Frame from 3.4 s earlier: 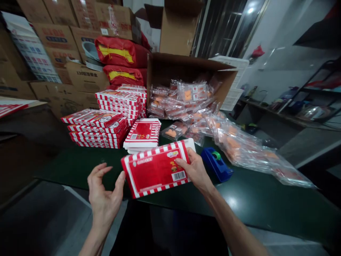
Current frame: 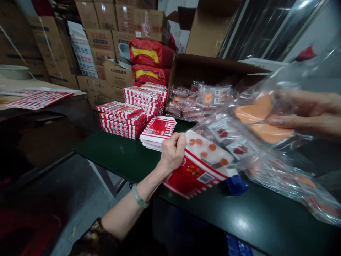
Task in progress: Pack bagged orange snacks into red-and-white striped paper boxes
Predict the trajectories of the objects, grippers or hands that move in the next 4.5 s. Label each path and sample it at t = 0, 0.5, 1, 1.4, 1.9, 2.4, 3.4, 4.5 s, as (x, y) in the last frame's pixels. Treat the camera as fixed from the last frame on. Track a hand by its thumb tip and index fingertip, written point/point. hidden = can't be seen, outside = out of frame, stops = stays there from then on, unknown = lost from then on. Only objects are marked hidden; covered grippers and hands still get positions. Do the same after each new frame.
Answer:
red-and-white striped paper box: (196, 171) (193, 163) (192, 162) (189, 159) (180, 131) (171, 134) (173, 139) (188, 138)
clear bag of orange snacks: (242, 130) (227, 129) (209, 128) (191, 136) (158, 97) (154, 112) (136, 116) (187, 131)
left hand: (183, 136)/(180, 148) (175, 131)/(180, 136) (176, 135)/(180, 139) (187, 145)/(185, 140) (157, 111)/(162, 113) (156, 122)/(164, 119) (143, 126)/(153, 122) (187, 141)/(178, 143)

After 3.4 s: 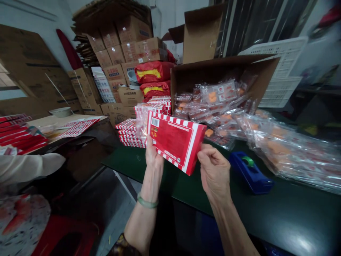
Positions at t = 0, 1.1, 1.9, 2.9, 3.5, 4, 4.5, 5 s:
red-and-white striped paper box: (175, 141) (188, 138) (182, 141) (195, 163) (187, 159) stops
clear bag of orange snacks: (143, 127) (186, 132) (149, 118) (197, 143) (189, 139) (188, 139) (190, 141) (192, 144)
left hand: (150, 134)/(158, 130) (186, 141)/(179, 143) (156, 130)/(160, 127) (190, 156)/(186, 148) (178, 137)/(176, 131) (177, 136)/(178, 135) (177, 138)/(171, 134) (177, 138)/(177, 144)
right hand: (198, 152)/(201, 158) (193, 152)/(185, 149) (213, 164)/(220, 158) (216, 154)/(224, 145) (208, 141)/(199, 127) (206, 148)/(190, 146) (187, 155)/(182, 149) (210, 129)/(212, 126)

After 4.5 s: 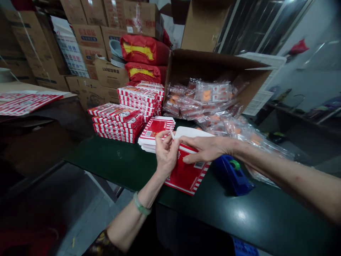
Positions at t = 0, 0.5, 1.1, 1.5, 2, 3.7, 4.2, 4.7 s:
red-and-white striped paper box: (188, 167) (188, 166) (187, 169) (187, 171) (187, 172) (188, 168) (194, 170) (201, 183)
clear bag of orange snacks: (192, 145) (195, 149) (192, 156) hidden hidden hidden hidden hidden
left hand: (178, 140)/(170, 133) (177, 140)/(175, 146) (174, 148)/(177, 143) (175, 150)/(176, 147) (183, 151)/(181, 148) (185, 159)/(183, 154) (190, 163)/(188, 159) (210, 188)/(213, 187)
right hand: (187, 161)/(181, 153) (224, 137)/(228, 132) (210, 163)/(212, 169) (210, 160)/(217, 153) (209, 164)/(210, 162) (252, 182)/(247, 180) (229, 182)/(230, 193) (212, 166)/(216, 192)

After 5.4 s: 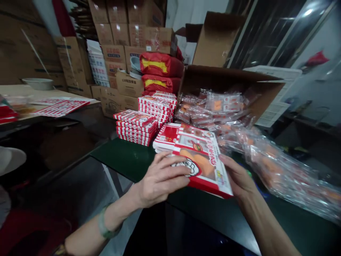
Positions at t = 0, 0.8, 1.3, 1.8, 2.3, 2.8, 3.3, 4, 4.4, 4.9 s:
red-and-white striped paper box: (198, 161) (136, 116) stops
red-and-white striped paper box: (168, 134) (168, 134) (171, 139) (173, 140) (206, 170) (220, 169) (211, 167) (211, 172) (213, 172) (215, 174)
left hand: (179, 180)/(190, 181) (151, 120)/(151, 117) (176, 159)/(177, 146) (174, 164)/(177, 148) (204, 173)/(204, 162) (215, 165)/(210, 156) (210, 157)/(205, 153) (205, 175)/(195, 152) (194, 150)/(199, 155) (198, 153)/(201, 152)
right hand: (219, 158)/(209, 154) (185, 138)/(189, 137) (173, 128)/(175, 125) (174, 120)/(176, 119) (208, 148)/(216, 152) (238, 169)/(231, 160) (221, 162)/(218, 161) (221, 173)/(236, 163) (235, 171)/(235, 171) (241, 166)/(235, 166)

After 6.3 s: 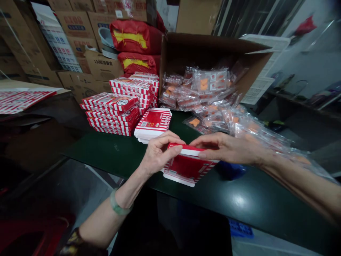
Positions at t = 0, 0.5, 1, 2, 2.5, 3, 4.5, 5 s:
red-and-white striped paper box: (189, 164) (186, 163) (185, 161) (192, 159) (198, 158) (194, 158) (193, 154) (194, 152)
left hand: (183, 148)/(186, 146) (173, 145)/(182, 137) (172, 143)/(180, 141) (189, 153)/(188, 150) (187, 157)/(189, 154) (182, 138)/(179, 129) (181, 139)/(180, 127) (186, 134)/(188, 132)
right hand: (199, 155)/(189, 153) (193, 152)/(184, 152) (195, 149)/(182, 147) (194, 143)/(188, 141) (187, 143)/(189, 149) (196, 138)/(191, 145) (194, 138)/(181, 136) (198, 137)/(186, 134)

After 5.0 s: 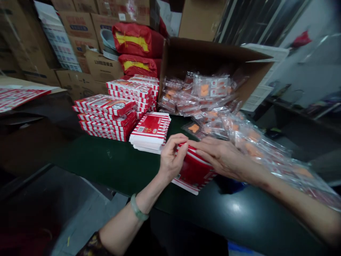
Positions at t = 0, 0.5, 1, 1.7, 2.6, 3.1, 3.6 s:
red-and-white striped paper box: (193, 168) (201, 167) (199, 167) (193, 172) (192, 173) (193, 174) (207, 172)
left hand: (185, 146)/(188, 143) (187, 145)/(188, 145) (190, 147)/(188, 144) (187, 157)/(192, 154) (188, 159)/(191, 155) (189, 160)/(192, 157) (201, 181)/(205, 181)
right hand: (199, 151)/(186, 146) (230, 156)/(229, 158) (227, 166)/(226, 160) (247, 176)/(252, 182) (248, 179)/(250, 184) (228, 184)/(229, 191) (203, 165)/(203, 186)

